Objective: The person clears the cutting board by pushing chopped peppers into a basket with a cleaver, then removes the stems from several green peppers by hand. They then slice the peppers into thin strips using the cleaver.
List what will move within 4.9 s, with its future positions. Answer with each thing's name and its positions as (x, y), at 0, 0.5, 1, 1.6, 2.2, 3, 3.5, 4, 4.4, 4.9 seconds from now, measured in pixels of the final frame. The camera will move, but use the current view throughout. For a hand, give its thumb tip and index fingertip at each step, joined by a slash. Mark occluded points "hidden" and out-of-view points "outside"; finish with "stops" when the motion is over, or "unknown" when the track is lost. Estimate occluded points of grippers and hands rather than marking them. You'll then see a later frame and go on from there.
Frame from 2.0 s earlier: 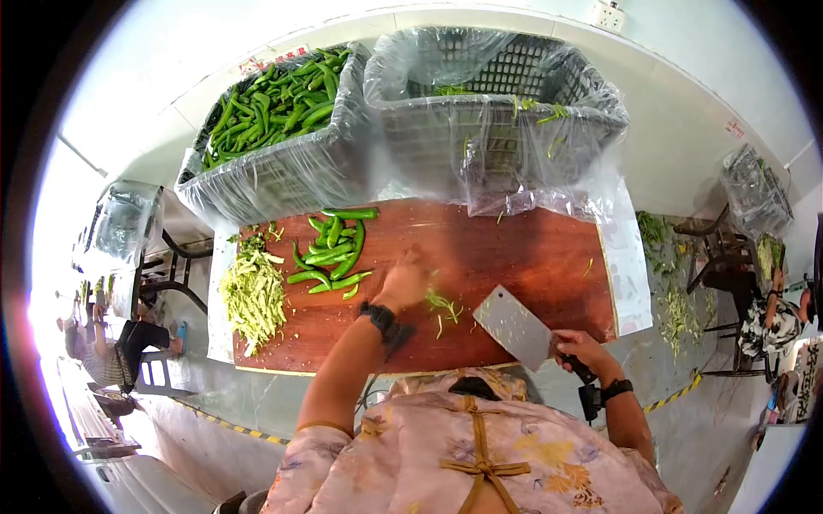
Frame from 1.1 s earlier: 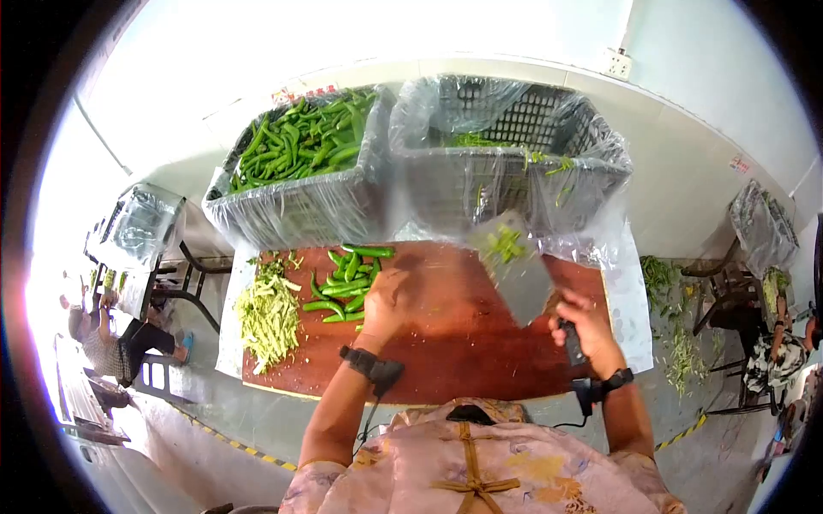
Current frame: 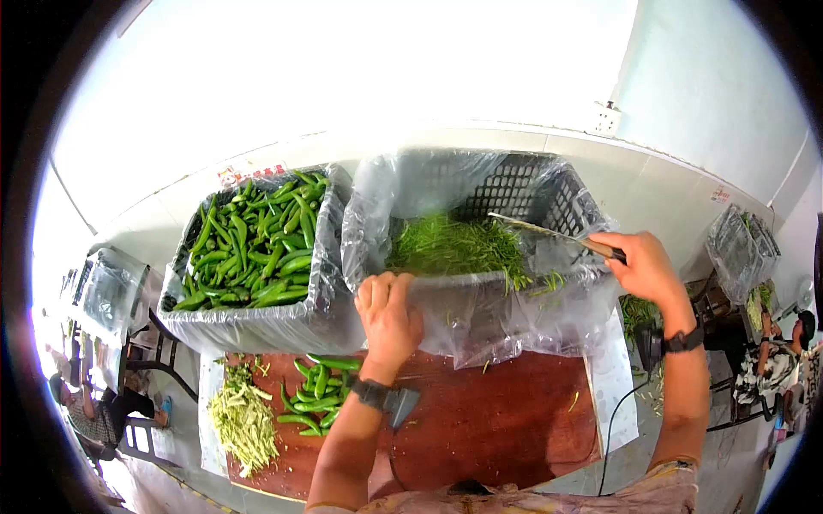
steel cleaver: (550, 233) (479, 254) (536, 228) (496, 440) (486, 444) stops
green pepper: (316, 432) (316, 432) (316, 432) (316, 432) (327, 436) (440, 506) (427, 501) (396, 482) (360, 466) (320, 445)
left hand: (407, 307)/(408, 274) (404, 306)/(409, 276) (402, 305)/(408, 271) (306, 423)/(305, 410) (343, 432)/(341, 424) (443, 513)/(445, 504) (424, 506)/(427, 494) (394, 482)/(400, 470) (334, 441)/(333, 427) (310, 430)/(304, 417)
right hand: (613, 259)/(598, 234) (513, 240)/(496, 235) (593, 273)/(588, 243) (523, 468)/(522, 456) (499, 468)/(498, 466) (457, 493)/(456, 486) (448, 482)/(439, 490) (412, 484)/(408, 483) (418, 466)/(409, 469) (406, 453)/(397, 453)

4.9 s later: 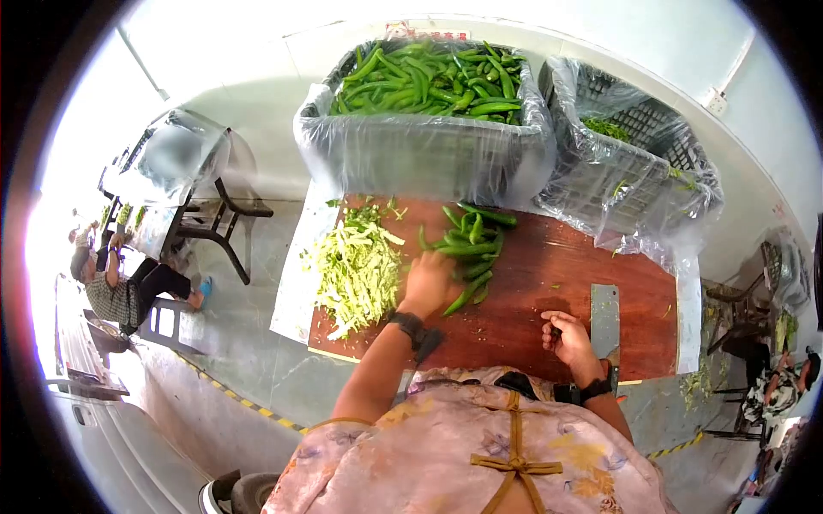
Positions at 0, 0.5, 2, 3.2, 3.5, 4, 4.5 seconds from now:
green pepper: (440, 267) (447, 246) (501, 275) (506, 296) (504, 300) (504, 300) (497, 294)
left hand: (455, 278)/(451, 263) (455, 243)/(450, 236) (500, 283)/(507, 263) (503, 302)/(511, 294) (500, 305)/(509, 296) (499, 307)/(506, 296) (493, 301)/(498, 290)
right hand: (553, 313)/(543, 313) (503, 266)/(500, 262) (512, 277)/(514, 267) (521, 298)/(521, 292) (521, 294)/(517, 292) (518, 294)/(519, 301) (531, 288)/(524, 295)

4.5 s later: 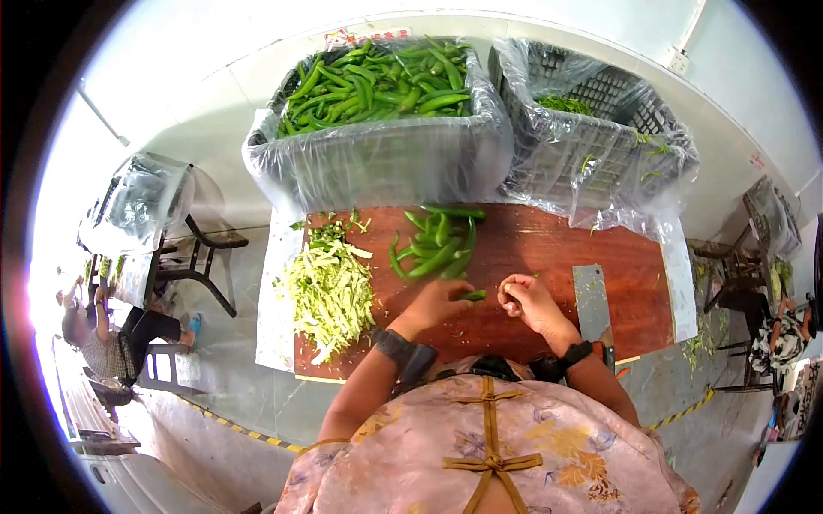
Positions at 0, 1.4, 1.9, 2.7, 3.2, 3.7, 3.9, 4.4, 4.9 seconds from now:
green pepper: hidden (479, 269) (477, 276) (480, 282) (477, 280) (481, 279) (479, 280) (480, 301) (468, 299)
left hand: (469, 303)/(473, 290) (464, 277)/(472, 259) (470, 285)/(476, 261) (481, 288)/(480, 271) (476, 283)/(476, 267) (481, 286)/(480, 269) (477, 286)/(476, 271) (476, 300)/(482, 293) (459, 304)/(462, 293)
right hand: (506, 283)/(500, 291) (497, 259)/(495, 258) (495, 273)/(492, 273) (494, 282)/(496, 276) (497, 277)/(495, 274) (502, 279)/(495, 274) (496, 284)/(492, 272) (497, 296)/(492, 295) (515, 281)/(509, 286)

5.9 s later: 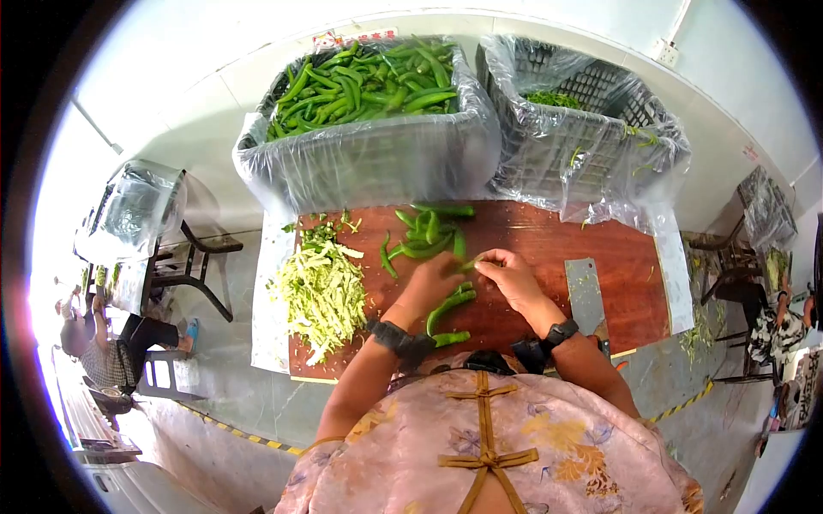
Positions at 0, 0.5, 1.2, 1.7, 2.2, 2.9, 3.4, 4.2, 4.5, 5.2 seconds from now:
green pepper: (462, 267) (470, 274) (441, 295) stops
long curved green pepper: (459, 245) (459, 245) (459, 245) (463, 245) (461, 265) (472, 273) (481, 276) (451, 309) (451, 309) hidden
slender green pepper: (385, 257) (385, 257) (385, 257) (385, 257) (385, 257) (385, 257) (385, 257) (379, 260) (385, 271) (406, 280)
left hand: (459, 274)/(456, 259) (464, 281)/(468, 269) (440, 287)/(446, 279) (454, 278)/(474, 270) (474, 264)/(471, 245) (477, 284)/(482, 257) (483, 288)/(490, 272) (394, 271)/(400, 246) (396, 283)/(403, 268) (411, 281)/(413, 273)
right hand: (477, 260)/(476, 259) (489, 262)/(486, 266) (517, 257)/(511, 265) (500, 263)/(490, 270) (486, 265)/(479, 263) (490, 260)/(489, 257) (497, 255)/(491, 259) (504, 257)/(497, 267) (487, 259)/(482, 269) (420, 270)/(419, 271)

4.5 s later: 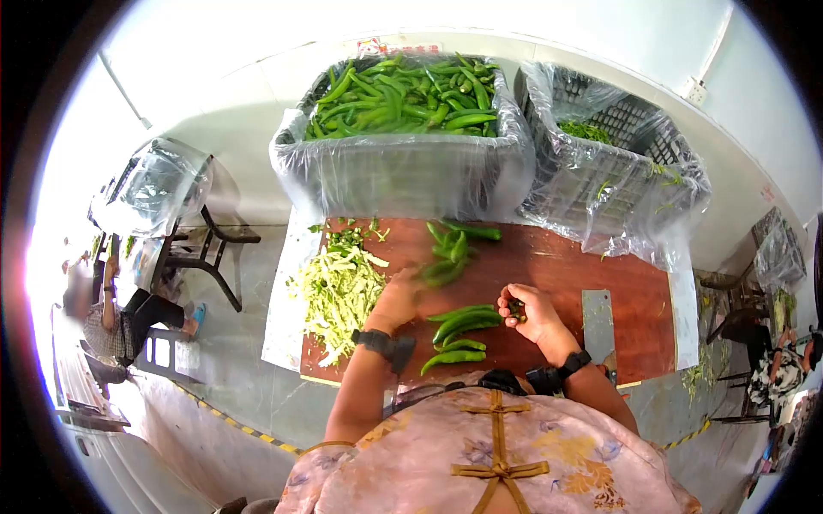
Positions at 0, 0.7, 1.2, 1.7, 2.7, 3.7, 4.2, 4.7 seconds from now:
slender green pepper: (410, 283) (432, 296) (449, 295) hidden hidden hidden hidden hidden
curved green pepper: (445, 275) (445, 275) (445, 275) (445, 275) (453, 287) (468, 290) (466, 297) (452, 301)
left hand: (419, 296)/(428, 282) (437, 296)/(440, 288) (451, 290)/(457, 291) (436, 300)/(437, 294) (446, 279)/(443, 275) (474, 291)/(476, 286) (469, 300)/(472, 292) (434, 293)/(441, 285)
right hand: (511, 282)/(506, 291) (448, 286)/(447, 286) (467, 284)/(464, 288) (483, 276)/(478, 278) (467, 289)/(466, 285) (479, 279)/(478, 282) (496, 275)/(493, 281) (500, 275)/(492, 282)

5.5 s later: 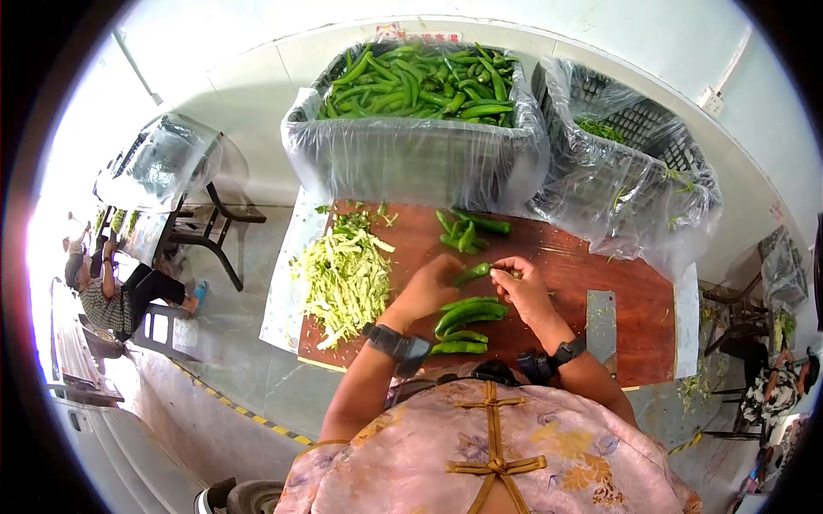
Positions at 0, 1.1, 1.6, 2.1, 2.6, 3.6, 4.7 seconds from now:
green pepper: (472, 274) (474, 282) (477, 282) (474, 282) (474, 288) (447, 287) (447, 287)
left hand: (457, 289)/(459, 266) (468, 290)/(471, 276) (473, 288)/(478, 274) (468, 288)/(471, 273) (467, 292)/(474, 280) (427, 267)/(429, 258) (426, 287)/(430, 276)
right hand: (492, 269)/(492, 264) (493, 283)/(490, 281) (492, 273)/(499, 291) (493, 275)/(491, 293) (493, 291)/(490, 300) (514, 279)/(505, 267) (478, 229)/(482, 220)

